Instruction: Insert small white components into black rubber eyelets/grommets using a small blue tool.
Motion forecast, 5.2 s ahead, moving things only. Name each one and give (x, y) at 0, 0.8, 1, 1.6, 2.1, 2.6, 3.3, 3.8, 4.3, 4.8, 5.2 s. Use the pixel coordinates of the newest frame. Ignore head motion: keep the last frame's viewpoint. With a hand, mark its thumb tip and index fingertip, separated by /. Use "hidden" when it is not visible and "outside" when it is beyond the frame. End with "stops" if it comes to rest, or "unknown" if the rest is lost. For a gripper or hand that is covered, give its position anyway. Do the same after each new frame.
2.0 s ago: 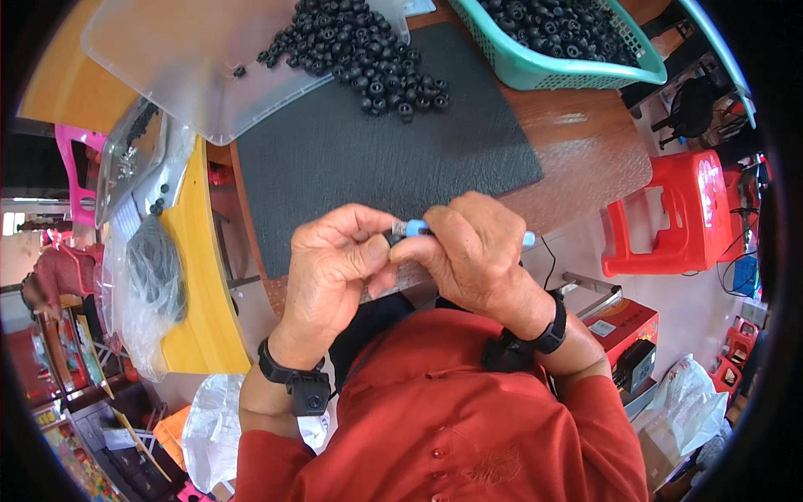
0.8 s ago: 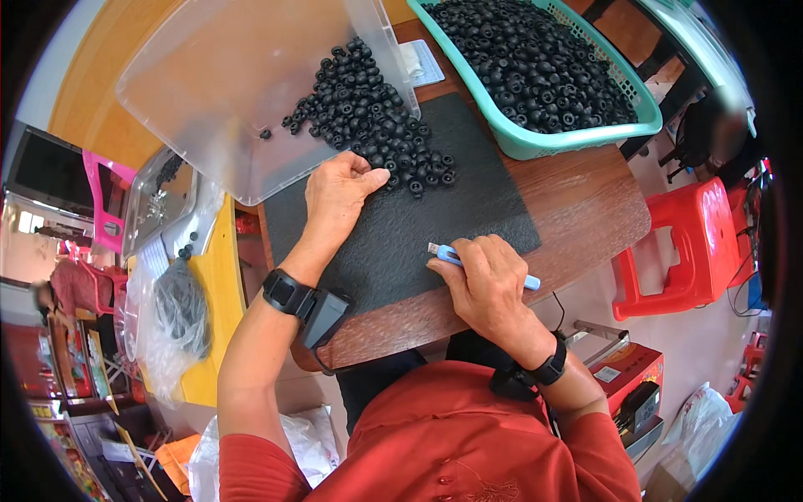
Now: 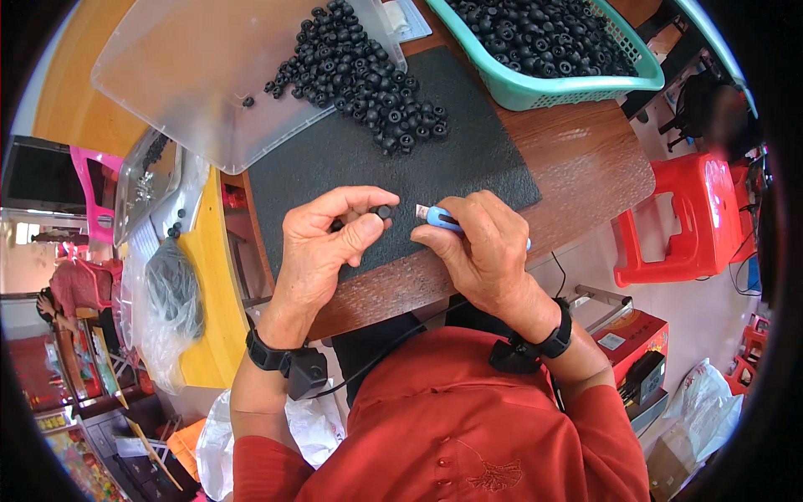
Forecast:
blue utility knife: (442, 218) (425, 240) (426, 239) (420, 240) (418, 242) (417, 254) (442, 232) (436, 224) (435, 223) (421, 236) (418, 245)
black rubber grommet: (336, 225) (358, 273) hidden hidden hidden hidden (346, 223) hidden hidden hidden hidden
black rubber grommet: (383, 212) (385, 237) (385, 241) (392, 246) (391, 246) (394, 249) (356, 213) hidden hidden hidden hidden
black rubber grommet: hidden hidden hidden hidden hidden hidden hidden hidden (379, 172) (387, 241) (392, 249)
left hand: (383, 220)/(387, 197) (361, 226)/(382, 222) (364, 234)/(387, 224) (371, 237)/(395, 229) (375, 239)/(394, 232) (378, 244)/(400, 239) (336, 175)/(361, 190) (393, 151)/(388, 131) (382, 176)/(377, 165) (376, 242)/(390, 221) (380, 250)/(392, 230)
right hand: (415, 235)/(443, 216) (395, 258)/(424, 239) (396, 261)/(426, 239) (392, 258)/(427, 245) (392, 258)/(429, 247) (391, 266)/(427, 255) (422, 241)/(446, 224) (420, 234)/(444, 220) (418, 236)/(442, 221) (391, 259)/(424, 231) (392, 263)/(423, 238)

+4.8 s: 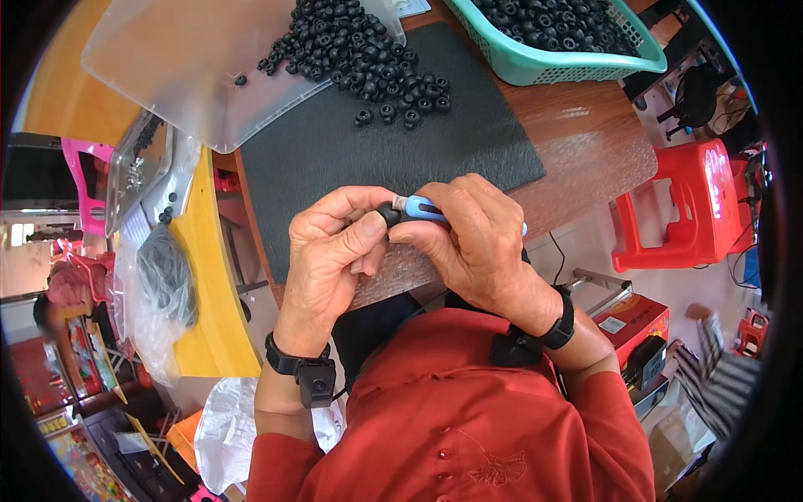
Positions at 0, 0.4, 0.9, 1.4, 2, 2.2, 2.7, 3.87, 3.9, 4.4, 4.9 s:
blue utility knife: (423, 208) (420, 218) (420, 221) (421, 234) (433, 213) (429, 218) (464, 199) hidden hidden (481, 194) (431, 225)
black rubber grommet: (388, 215) (392, 223) (394, 227) (393, 229) (405, 213) (399, 214) (486, 36) hidden hidden hidden hidden
black rubber grommet: (364, 118) (364, 118) (364, 118) (364, 118) (364, 118) (364, 118) hidden (355, 120) (355, 120) (379, 174) (397, 235)
left hand: (376, 215)/(390, 194) (381, 223)/(393, 203) (382, 226)/(393, 202) (385, 229)/(399, 210) (397, 216)/(407, 197) (389, 208)/(406, 199) (476, 16)/(488, 36) (361, 123)/(354, 105) (362, 122)/(354, 106) (388, 188)/(380, 168) (394, 248)/(396, 215)
right hand: (392, 233)/(426, 204) (392, 238)/(425, 211) (396, 240)/(426, 212) (396, 248)/(426, 224) (406, 229)/(438, 202) (413, 228)/(443, 208) (446, 209)/(478, 195) unknown

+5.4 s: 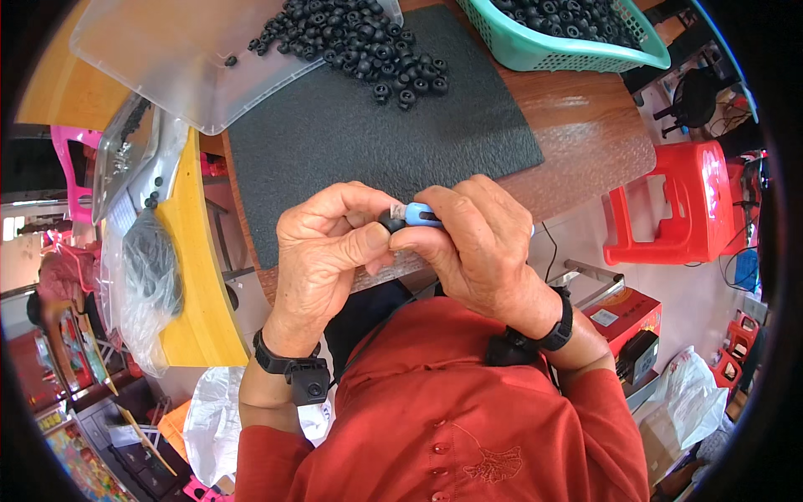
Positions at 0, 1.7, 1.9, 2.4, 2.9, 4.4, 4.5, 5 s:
blue utility knife: (422, 215) (433, 200) (452, 198) (445, 194) (450, 184) (444, 207) (455, 201) (450, 186)
black rubber grommet: (390, 221) (363, 189) (337, 154) hidden hidden (346, 196) (345, 174) hidden
black rubber grommet: hidden hidden hidden hidden (371, 174) (348, 181) (348, 160) (353, 166)
black rubber grommet: hidden hidden hidden (414, 98) (414, 98) (414, 98) (414, 98) (408, 130)
left hand: (387, 234)/(389, 203) (348, 190)/(368, 179) (351, 114)/(358, 130) (387, 99)/(373, 96) (371, 170)/(368, 157) (332, 155)/(356, 163) (340, 127)/(359, 140) (418, 110)/(393, 105)
right hand: (397, 234)/(425, 206) (409, 221)/(437, 196) (430, 212)/(456, 191) (427, 206)/(454, 187) (421, 203)/(451, 181) (412, 224)/(446, 201) (422, 216)/(456, 194) (426, 198)/(460, 182)

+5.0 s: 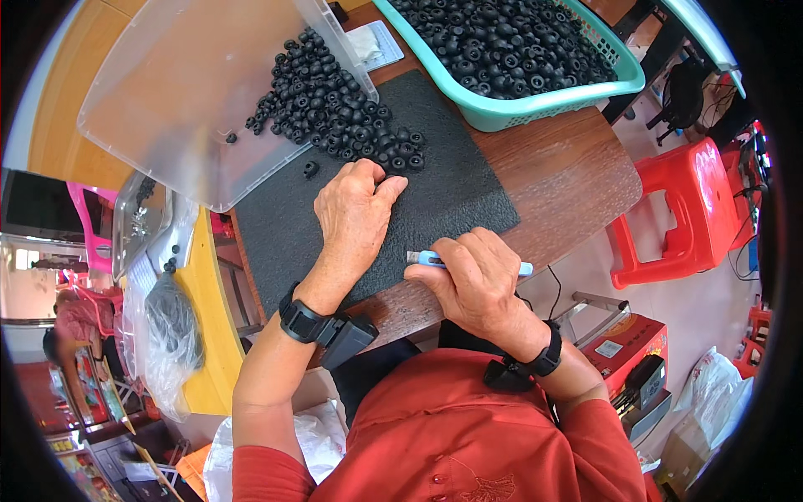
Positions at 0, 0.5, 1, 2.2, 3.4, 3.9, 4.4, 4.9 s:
blue utility knife: (430, 259) (443, 252) (408, 278) (411, 285) (447, 253) (460, 244) (465, 244) (432, 271)
black rubber grommet: (342, 248) (346, 253) (342, 290) (354, 298) hidden hidden hidden hidden
black rubber grommet: (385, 215) (381, 247) (373, 292) (377, 299) hidden hidden hidden hidden
black rubber grommet: (310, 168) (310, 168) (310, 168) (310, 168) (310, 168) (310, 168) (322, 170) (366, 274)
left hand: (401, 183)/(379, 179) (387, 247)/(379, 232) (367, 291)/(372, 263) (372, 303)/(375, 273) outside (307, 146)/(306, 136) (324, 172)/(313, 161) (363, 283)/(367, 255)
right hand: (410, 271)/(438, 254) (415, 267)/(445, 251) (380, 302)/(409, 277) (382, 310)/(410, 276) (430, 262)/(460, 262) (444, 251)/(469, 244) (448, 251)/(472, 243) (405, 289)/(433, 263)

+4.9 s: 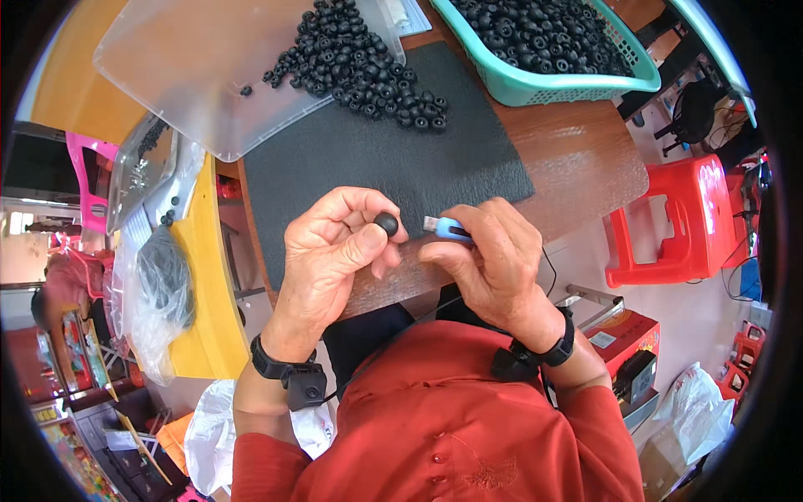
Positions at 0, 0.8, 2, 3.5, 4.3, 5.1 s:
blue utility knife: (450, 228) (422, 246) (436, 224) (434, 224) (422, 233) (419, 248)
black rubber grommet: (385, 225) (392, 251) hidden (354, 255) hidden hidden
black rubber grommet: hidden hidden hidden (379, 222) (393, 237) (393, 243)
left hand: (383, 230)/(388, 205) (390, 259)/(394, 231) (354, 90)/(347, 97) (367, 209)/(389, 203) (373, 232)/(391, 221) (373, 233)/(399, 234)
right hand: (421, 245)/(453, 220) (399, 261)/(428, 243) (422, 233)/(448, 227) (408, 238)/(436, 223) (396, 251)/(426, 232) (397, 258)/(428, 246)

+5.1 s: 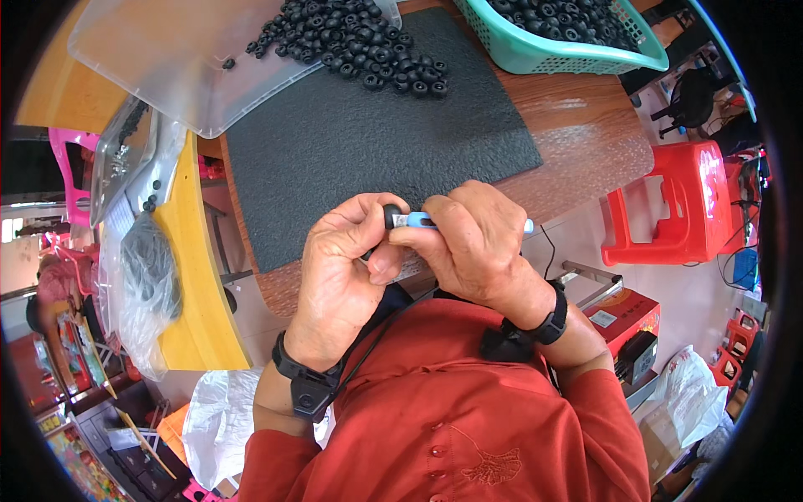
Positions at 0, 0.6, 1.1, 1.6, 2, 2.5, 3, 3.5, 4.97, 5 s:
blue utility knife: (420, 220) (444, 199) (436, 196) (434, 196) (438, 190) (444, 182) (442, 186) (430, 194) (449, 186) (447, 186)
black rubber grommet: hidden (333, 180) hidden hidden hidden (360, 235) (365, 249) (371, 254) hidden hidden
black rubber grommet: (391, 215) (330, 160) hidden hidden hidden (370, 219) (378, 238) (382, 242) hidden hidden
black rubber grommet: hidden hidden hidden hidden (346, 121) (400, 193) (400, 201) (400, 203) outside outside
left hand: (369, 204)/(397, 204) (319, 120)/(343, 139) (360, 80)/(344, 69) (346, 94)/(332, 92) (342, 103)/(346, 120) (372, 162)/(403, 180) (380, 184)/(410, 191) (374, 192)/(407, 193) outside outside
right hand: (395, 232)/(430, 217) (421, 210)/(455, 198) (417, 208)/(448, 198) (415, 207)/(448, 201) (414, 202)/(449, 198) (405, 203)/(437, 180) (404, 209)/(433, 188) (401, 216)/(435, 193) (428, 195)/(458, 188) (427, 194)/(458, 188)

